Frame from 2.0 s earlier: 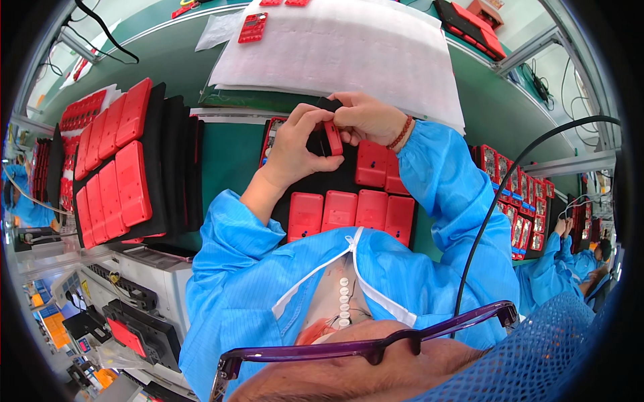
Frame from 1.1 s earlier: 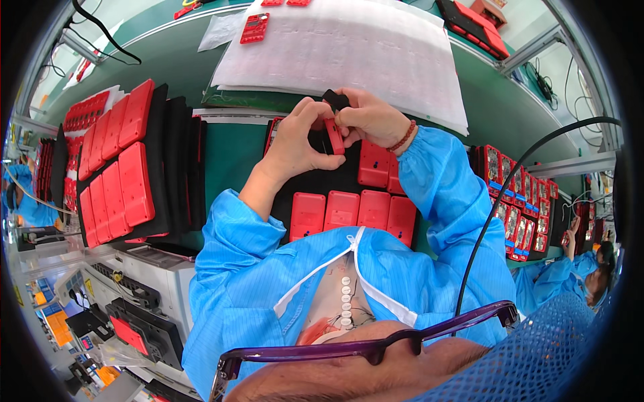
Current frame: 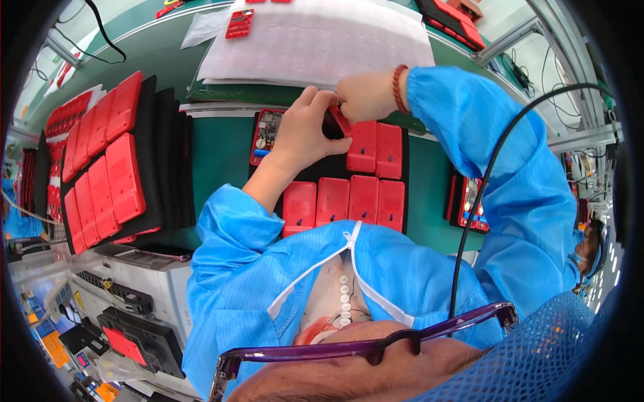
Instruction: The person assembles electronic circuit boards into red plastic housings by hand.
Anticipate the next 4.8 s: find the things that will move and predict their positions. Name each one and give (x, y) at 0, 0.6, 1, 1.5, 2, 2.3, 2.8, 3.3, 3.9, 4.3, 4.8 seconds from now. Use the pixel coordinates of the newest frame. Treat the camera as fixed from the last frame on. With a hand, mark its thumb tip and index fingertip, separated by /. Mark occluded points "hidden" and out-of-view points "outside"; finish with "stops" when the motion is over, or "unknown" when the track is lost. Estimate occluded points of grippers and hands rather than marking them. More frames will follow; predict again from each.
red housing with circuit board: (339, 122) (341, 123) (343, 122) (343, 122) (348, 122) (329, 122) (318, 119) (321, 121) (321, 127) stops
black pry tool: hidden (342, 106) hidden hidden hidden (352, 119) (338, 116) stops
left hand: (344, 137)/(335, 103) (343, 139)/(333, 103) (349, 135)/(344, 106) (347, 131)/(342, 106) (347, 133)/(348, 107) (337, 130)/(337, 104) (322, 123)/(320, 96) (327, 126)/(325, 97) (333, 117)/(322, 104) (329, 110)/(318, 97) (332, 109)/(325, 101)
right hand: (349, 111)/(359, 115) (354, 124)/(362, 134) (357, 119)/(362, 119) (361, 125)/(369, 134) (365, 143)/(372, 152) (360, 130)/(368, 139) (337, 121)/(343, 128) (336, 122)/(342, 128) (332, 132)/(335, 137) (335, 134)/(338, 126) (335, 128)/(340, 133)

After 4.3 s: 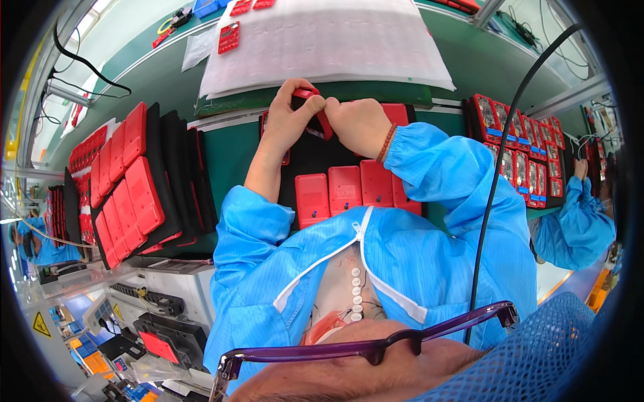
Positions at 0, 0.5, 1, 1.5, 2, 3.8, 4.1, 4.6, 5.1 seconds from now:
red housing with circuit board: (320, 117) (323, 118) (315, 120) (312, 118) (309, 111) (334, 111) (333, 99) (326, 95) (317, 93)
black pry tool: (334, 107) (335, 108) (328, 116) (319, 113) (317, 112) hidden hidden hidden hidden
left hand: (325, 100)/(313, 90) (328, 99)/(320, 93) (312, 95)/(310, 92) (313, 96)/(312, 92) (310, 98)/(308, 95) (330, 107)/(328, 99) (348, 109)/(331, 92) (353, 111)/(317, 89) (341, 102)/(308, 91)
right hand: (338, 123)/(340, 115) (336, 117)/(343, 121) (330, 123)/(338, 126) (319, 123)/(328, 126) (318, 122)/(328, 124) (331, 139)/(335, 144) (342, 128)/(340, 133) (345, 128)/(343, 125) (345, 127)/(345, 113)

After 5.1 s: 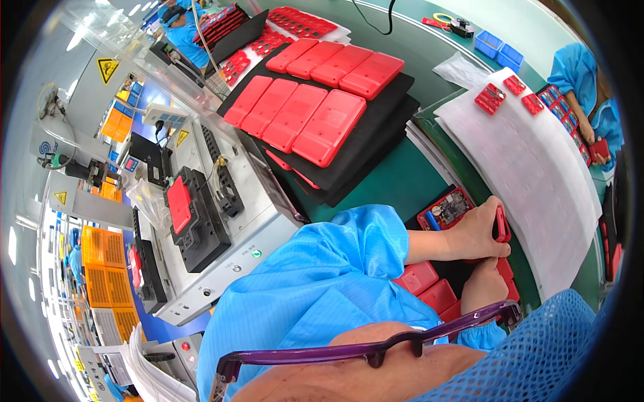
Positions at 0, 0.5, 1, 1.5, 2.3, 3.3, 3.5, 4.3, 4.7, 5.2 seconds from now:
red housing with circuit board: (500, 225) (497, 227) (495, 231) (495, 231) (482, 262) (495, 261) (489, 248) (491, 242) (482, 237) (483, 231)
left hand: (503, 251)/(497, 215) (502, 256)/(497, 217) (500, 261)/(498, 219) (495, 258)/(501, 218) (505, 235)/(508, 239) (488, 274)/(514, 243) (482, 261)/(507, 236) (480, 254)/(499, 235) (478, 253)/(494, 216) (476, 249)/(492, 222)
right hand: (482, 263)/(492, 254) (479, 263)/(483, 255) (467, 265)/(465, 269) (469, 269)/(471, 269) (513, 261)/(509, 248) (499, 266)/(511, 253) (488, 258)/(505, 247) (498, 232)/(494, 226) (490, 232)/(489, 214) (495, 240)/(494, 223)

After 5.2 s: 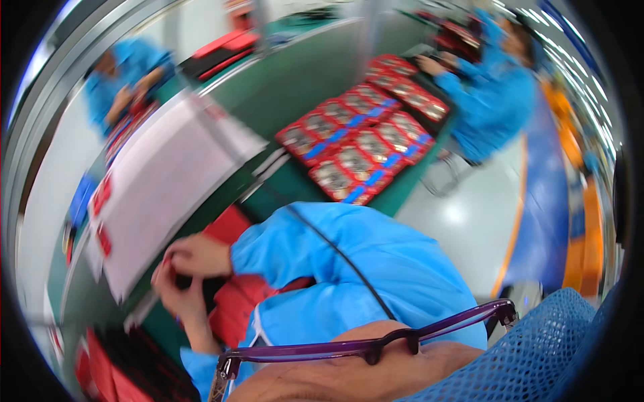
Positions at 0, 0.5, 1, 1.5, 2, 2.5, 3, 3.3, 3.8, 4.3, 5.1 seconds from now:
red housing with circuit board: (177, 269) (186, 267) (184, 276) (188, 273) (188, 271) (182, 273) (183, 275) (184, 276) stops
black pry tool: hidden (179, 252) (178, 249) (174, 259) (179, 255) (172, 255) (175, 262) (178, 264) stops
left hand: (195, 270)/(168, 263) (194, 271)/(171, 268) (175, 275)/(162, 269) (176, 272)/(164, 267) (177, 271)/(165, 266) (167, 274)/(158, 271) (168, 273)/(159, 271) (168, 269)/(160, 270) (159, 261)/(164, 265) (160, 260)/(163, 262) (161, 256)/(165, 264)
right hand: (176, 263)/(169, 260) (179, 257)/(173, 257) (180, 246)/(180, 249) (176, 255)/(178, 251) (183, 253)/(184, 247) (176, 257)/(180, 251) (179, 266)/(182, 258) (183, 268)/(184, 262) (183, 274)/(187, 267) (184, 275)/(186, 265) (186, 274)/(192, 278)

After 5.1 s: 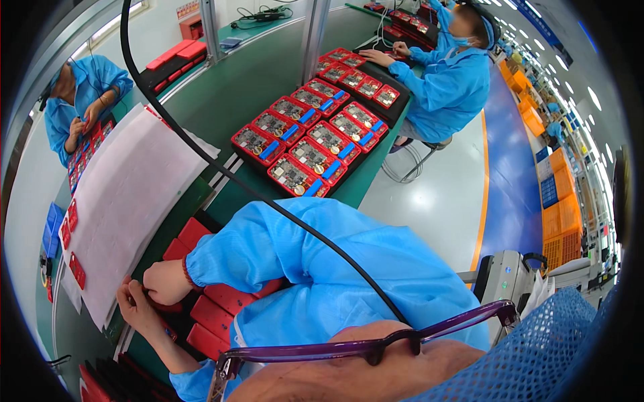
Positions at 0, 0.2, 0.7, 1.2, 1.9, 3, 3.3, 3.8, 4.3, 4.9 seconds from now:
red housing with circuit board: (151, 309) (151, 309) (150, 310) (148, 306) (152, 306) (146, 290) (160, 293) (163, 317) stops
red housing cover: hidden hidden hidden hidden hidden (136, 325) (132, 334) (123, 348) (126, 344) (93, 296)
black pry tool: (145, 292) (145, 292) (146, 292) (142, 284) hidden (155, 256) (164, 259) hidden hidden hidden
left hand: (129, 282)/(135, 290) (125, 283)/(128, 285) (123, 285)/(128, 284) (122, 284)/(128, 282) (137, 280)/(139, 286) (107, 298)/(123, 305) (102, 307)/(117, 313) (101, 324)/(104, 311) (105, 320)/(101, 303) (98, 323)/(97, 318)
right hand: (156, 297)/(163, 300) (160, 301)/(162, 296) (151, 296)/(159, 292) (148, 292)/(160, 287) (164, 281)/(162, 277) (152, 273)/(168, 267) (159, 276)/(172, 273) (165, 290)/(173, 286) (131, 316)/(141, 316) (93, 275)/(101, 277)

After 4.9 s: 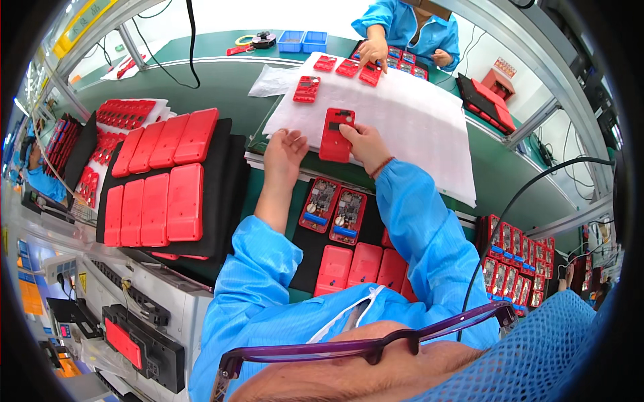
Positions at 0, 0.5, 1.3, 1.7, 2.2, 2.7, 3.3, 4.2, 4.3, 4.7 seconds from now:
red housing cover: (337, 135) (333, 95) stops
closed red housing: (403, 216) (403, 216) (403, 216) (402, 226) (406, 223) (416, 228) (413, 222) (419, 224) (420, 224) (417, 217)
left hand: (282, 133)/(288, 132) (283, 135)/(285, 133) (349, 188)/(349, 181) (356, 189)/(355, 183) (391, 214)/(391, 179) (398, 233)/(408, 196) (391, 219)/(397, 197) (398, 230)/(397, 202) (399, 229)/(397, 201) (393, 219)/(394, 192)
right hand: (340, 124)/(335, 132) (340, 87)/(341, 96) (408, 203)/(412, 197) (396, 207)/(411, 201) (408, 201)/(407, 195) (412, 201)/(405, 195) (414, 209)/(406, 209) (402, 207)/(399, 216) stops

